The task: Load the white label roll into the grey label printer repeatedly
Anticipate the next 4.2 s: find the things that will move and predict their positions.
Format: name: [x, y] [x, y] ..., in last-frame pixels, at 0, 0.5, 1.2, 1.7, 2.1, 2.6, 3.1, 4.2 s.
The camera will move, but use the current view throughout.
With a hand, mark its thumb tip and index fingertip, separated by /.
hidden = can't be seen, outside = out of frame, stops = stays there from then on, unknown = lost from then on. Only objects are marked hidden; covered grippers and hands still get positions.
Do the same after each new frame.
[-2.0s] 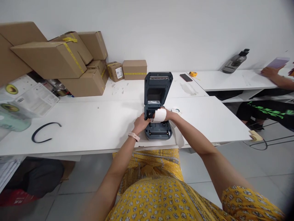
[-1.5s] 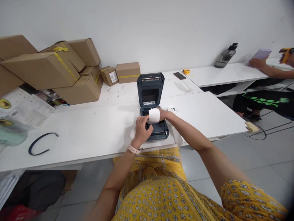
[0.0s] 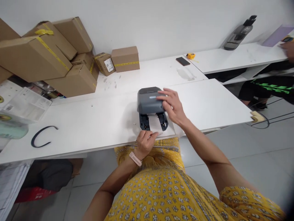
left hand: [155, 134]/[158, 133] [154, 135]/[151, 128] [153, 135]/[147, 126] [159, 131]/[158, 137] [155, 134]/[154, 142] [138, 122]/[138, 115] [145, 110]/[139, 104] [142, 113]/[144, 109]
right hand: [164, 101]/[155, 99] [160, 120]/[169, 107] [162, 122]/[167, 109] [167, 125]/[162, 113] [157, 122]/[153, 117] [166, 121]/[168, 107] [163, 73]/[166, 58] unknown

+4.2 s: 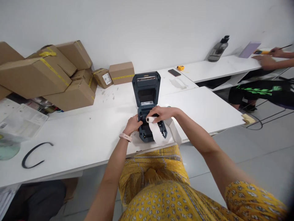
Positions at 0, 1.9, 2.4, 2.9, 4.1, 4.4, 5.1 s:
large white label roll: hidden [167, 104] [148, 118] [149, 117] [150, 116] hidden hidden
left hand: [141, 123]/[142, 119] [141, 123]/[143, 120] [140, 124]/[142, 120] [141, 123]/[143, 118] [154, 148]/[160, 148] [156, 150]/[160, 149] [145, 129]/[139, 123]

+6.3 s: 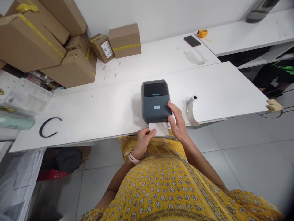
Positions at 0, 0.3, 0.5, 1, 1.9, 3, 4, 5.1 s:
large white label roll: hidden hidden hidden hidden hidden [153, 98] [183, 81] [174, 87]
left hand: [157, 129]/[152, 136] [156, 130]/[152, 136] [147, 127]/[147, 133] [143, 116]/[139, 106] [139, 108]/[139, 99] [145, 103]/[143, 96] stops
right hand: [168, 117]/[167, 104] [167, 115]/[164, 105] [162, 113]/[158, 108] [161, 110]/[157, 108] [171, 110]/[173, 93] [150, 94]/[149, 84] [184, 88]/[177, 76] [194, 106]/[187, 98]

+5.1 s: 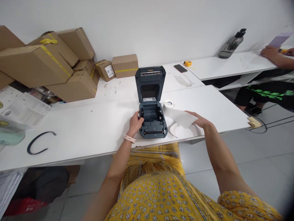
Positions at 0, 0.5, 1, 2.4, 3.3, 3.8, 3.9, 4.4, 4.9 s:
left hand: [141, 119]/[141, 111] [141, 119]/[141, 111] [142, 119]/[141, 112] [148, 125]/[149, 114] [155, 138]/[158, 138] [154, 144]/[157, 144] [155, 144]/[156, 140] [153, 141]/[150, 132] [147, 143]/[152, 151]

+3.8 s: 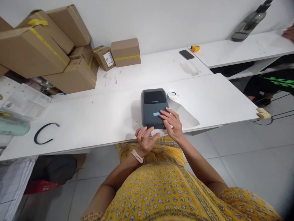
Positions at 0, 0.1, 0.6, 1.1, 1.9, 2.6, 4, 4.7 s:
small white label roll: hidden hidden hidden hidden hidden [154, 110] [209, 104] [181, 103]
left hand: [156, 136]/[160, 136] [157, 136]/[158, 131] [156, 132]/[152, 124] [150, 135]/[155, 142] [142, 132]/[144, 132] [140, 111]/[137, 106] [144, 109]/[139, 98] [144, 109]/[141, 99]
right hand: [165, 121]/[159, 116] [164, 122]/[159, 116] [164, 121]/[169, 109] [169, 122]/[165, 112] [159, 118]/[154, 115] [167, 99]/[173, 75] [212, 110]/[199, 102] [182, 108]/[179, 104]

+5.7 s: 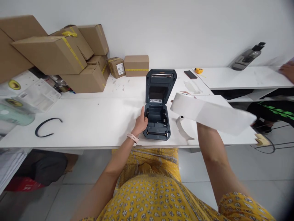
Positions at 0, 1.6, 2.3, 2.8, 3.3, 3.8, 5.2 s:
large white label roll: [183, 102] [156, 115] hidden hidden hidden hidden hidden
left hand: [146, 118]/[142, 107] [153, 131]/[156, 128] [150, 123]/[147, 117] [151, 126]/[148, 119] [145, 137]/[142, 138] [157, 144]/[150, 153] [155, 133]/[148, 118]
right hand: [183, 101]/[175, 95] [179, 98]/[166, 97] unknown

